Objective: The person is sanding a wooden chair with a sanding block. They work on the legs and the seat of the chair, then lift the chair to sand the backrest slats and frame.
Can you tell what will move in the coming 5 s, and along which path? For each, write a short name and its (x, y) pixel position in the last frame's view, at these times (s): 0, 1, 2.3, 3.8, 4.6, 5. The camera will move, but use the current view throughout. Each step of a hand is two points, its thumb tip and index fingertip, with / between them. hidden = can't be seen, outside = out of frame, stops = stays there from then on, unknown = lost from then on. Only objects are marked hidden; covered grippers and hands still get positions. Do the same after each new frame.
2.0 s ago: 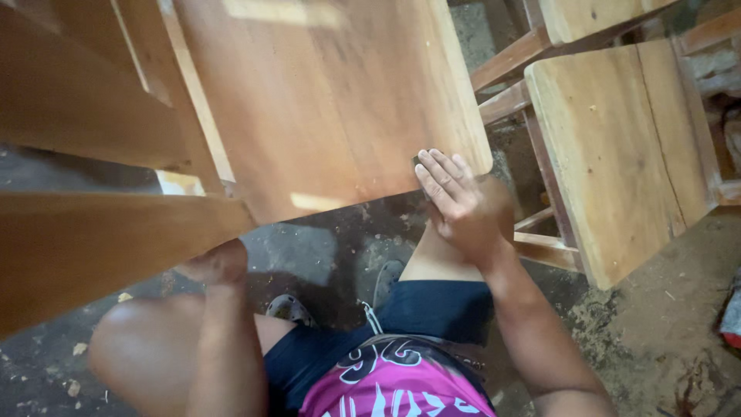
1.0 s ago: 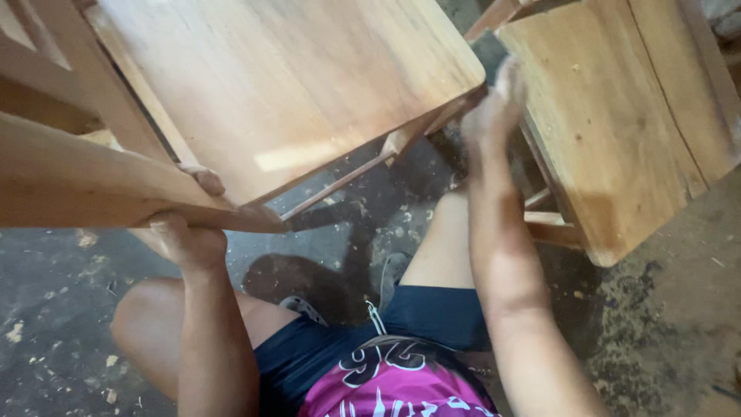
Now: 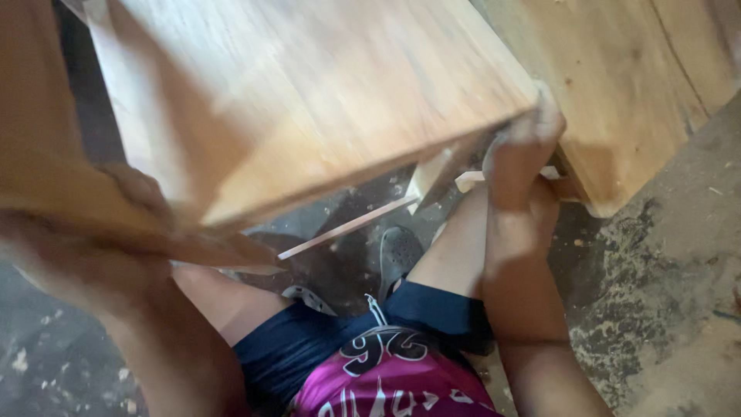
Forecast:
wooden chair: (295, 87) (256, 44) (257, 54) (316, 48) (305, 63) (301, 62)
dark green sanding block: hidden (446, 104) (429, 142) (449, 121) (440, 134) (437, 101)
left hand: (2, 232)/(88, 172) (85, 135)/(113, 131) (103, 151)/(124, 131) outside (503, 5)/(482, 6) (494, 6)/(472, 12)
right hand: (542, 105)/(533, 88) (386, 143)/(453, 97) (419, 157)/(436, 130) (421, 143)/(453, 113) (405, 159)/(449, 113) (400, 150)/(448, 104)

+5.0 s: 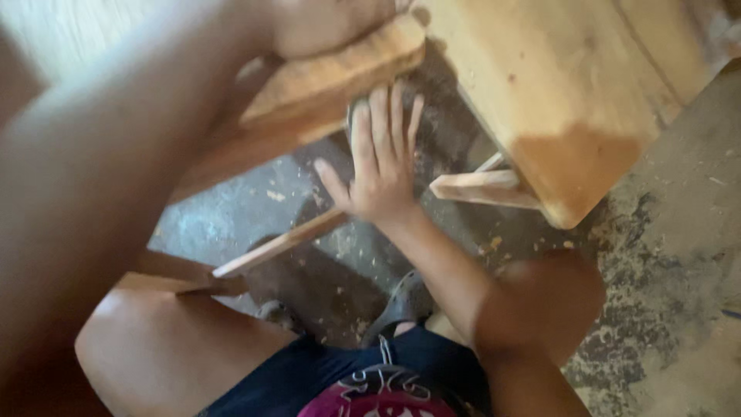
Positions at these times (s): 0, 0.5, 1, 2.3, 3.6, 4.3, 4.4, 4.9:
dark green sanding block: (357, 116) (365, 126) (360, 116) (367, 135) (365, 134) (355, 132) (358, 123) (367, 133)
right hand: (325, 170)/(365, 119) (325, 165)/(366, 112) (320, 158)/(370, 106) (311, 189)/(376, 112) (349, 149)/(373, 121) (364, 150)/(363, 127) (361, 144)/(363, 124) (366, 155)/(362, 133)

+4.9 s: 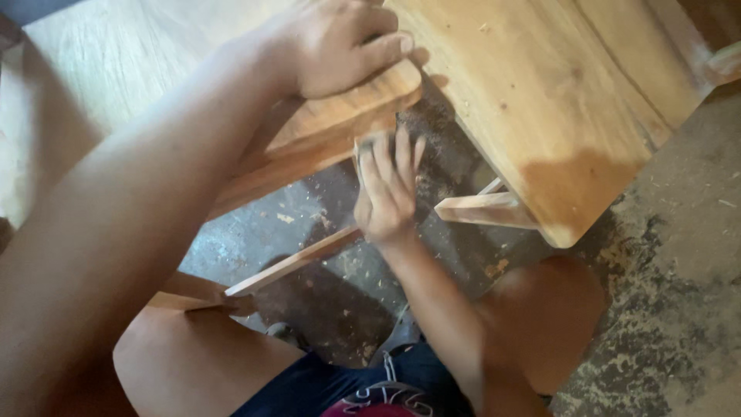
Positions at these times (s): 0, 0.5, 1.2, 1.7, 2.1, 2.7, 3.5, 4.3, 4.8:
wooden chair: (197, 104) (198, 99) (196, 100) (191, 99) (190, 94) (192, 98) (193, 91) (202, 89) (206, 88)
dark green sanding block: (368, 146) (363, 143) (368, 143) (365, 141) (361, 135) (364, 139) (381, 130) (381, 135) (398, 129)
right hand: (367, 167)/(363, 146) (362, 166)/(359, 147) (364, 164)/(362, 144) (363, 160)/(359, 141) (364, 158)/(359, 140) (367, 158)/(365, 138) (387, 149)/(382, 127) (392, 135)/(433, 105) (391, 123)/(412, 106)

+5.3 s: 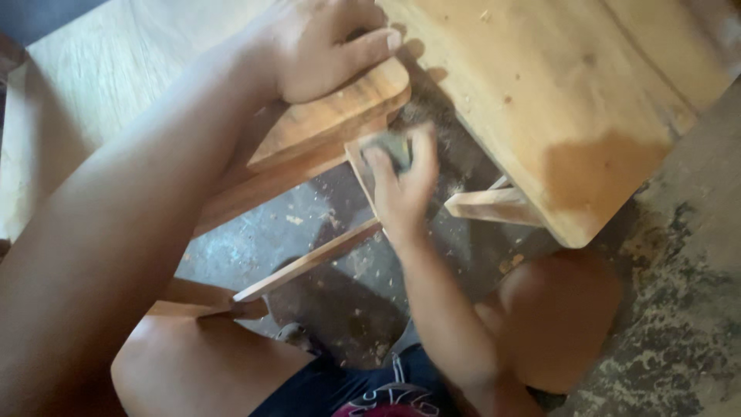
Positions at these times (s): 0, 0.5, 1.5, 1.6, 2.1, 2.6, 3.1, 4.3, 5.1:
dark green sanding block: (390, 151) (393, 132) (398, 129) (392, 153) (391, 145) (389, 142) (389, 140) (361, 161) (384, 143)
left hand: (397, 40)/(376, 46) (397, 36)/(375, 43) (398, 32)/(378, 39) (397, 37)/(382, 41) (399, 33)/(385, 34) (397, 38)/(386, 35) (399, 37)/(390, 34) (404, 44)/(405, 40) (403, 39)/(396, 40)
right hand: (373, 142)/(392, 136) (377, 134)/(404, 131) (386, 123)/(403, 114) (384, 132)/(401, 120) (391, 124)/(399, 114) (382, 129)/(386, 120) (389, 121)/(393, 103) (371, 130)/(379, 111) (373, 129)/(385, 100)

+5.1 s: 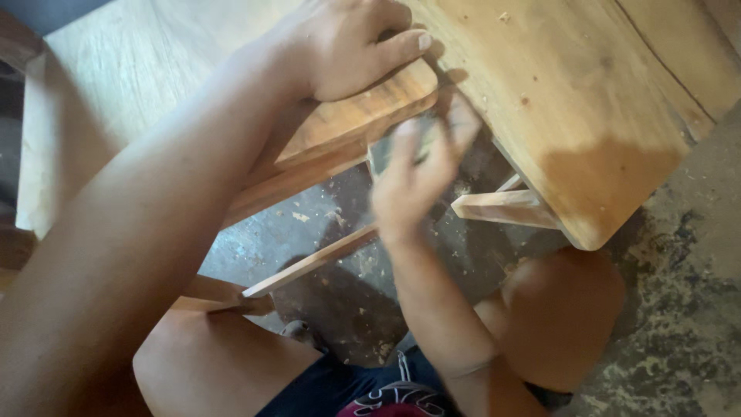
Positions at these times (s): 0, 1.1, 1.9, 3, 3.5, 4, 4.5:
wooden chair: (218, 104) (214, 105) (210, 97) (196, 105) (199, 110) stops
dark green sanding block: (401, 144) (399, 144) (398, 131) (404, 127) (406, 158) (408, 145) (410, 140)
left hand: (422, 41)/(413, 41) (420, 39)/(404, 42) (419, 39)/(395, 42) (418, 43)/(399, 44) (421, 43)/(407, 39) (417, 43)/(407, 42) (417, 45)/(413, 45)
right hand: (390, 130)/(401, 101) (405, 122)/(413, 90) (385, 140)/(421, 130) (399, 141)/(432, 111) (396, 149)/(428, 119) (392, 142)/(433, 107) (395, 137)/(439, 102)

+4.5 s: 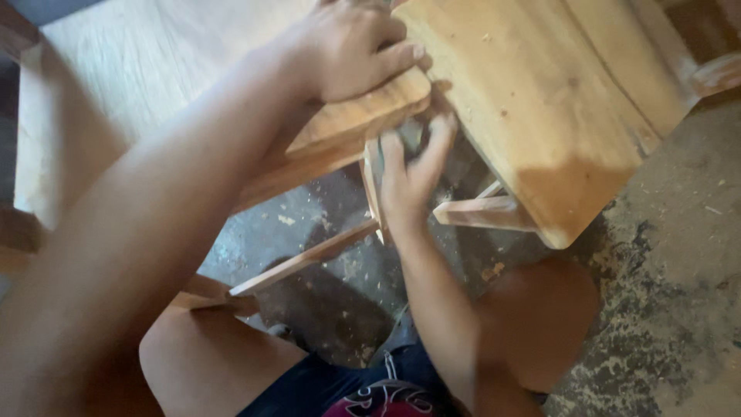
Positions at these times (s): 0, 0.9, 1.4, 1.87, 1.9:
dark green sanding block: (405, 141) (412, 139) (385, 174) (377, 162) (378, 166)
right hand: (392, 138)/(432, 108) (402, 136)/(429, 116) (376, 165)/(392, 168) (370, 145)/(379, 157) (369, 149)/(379, 160)

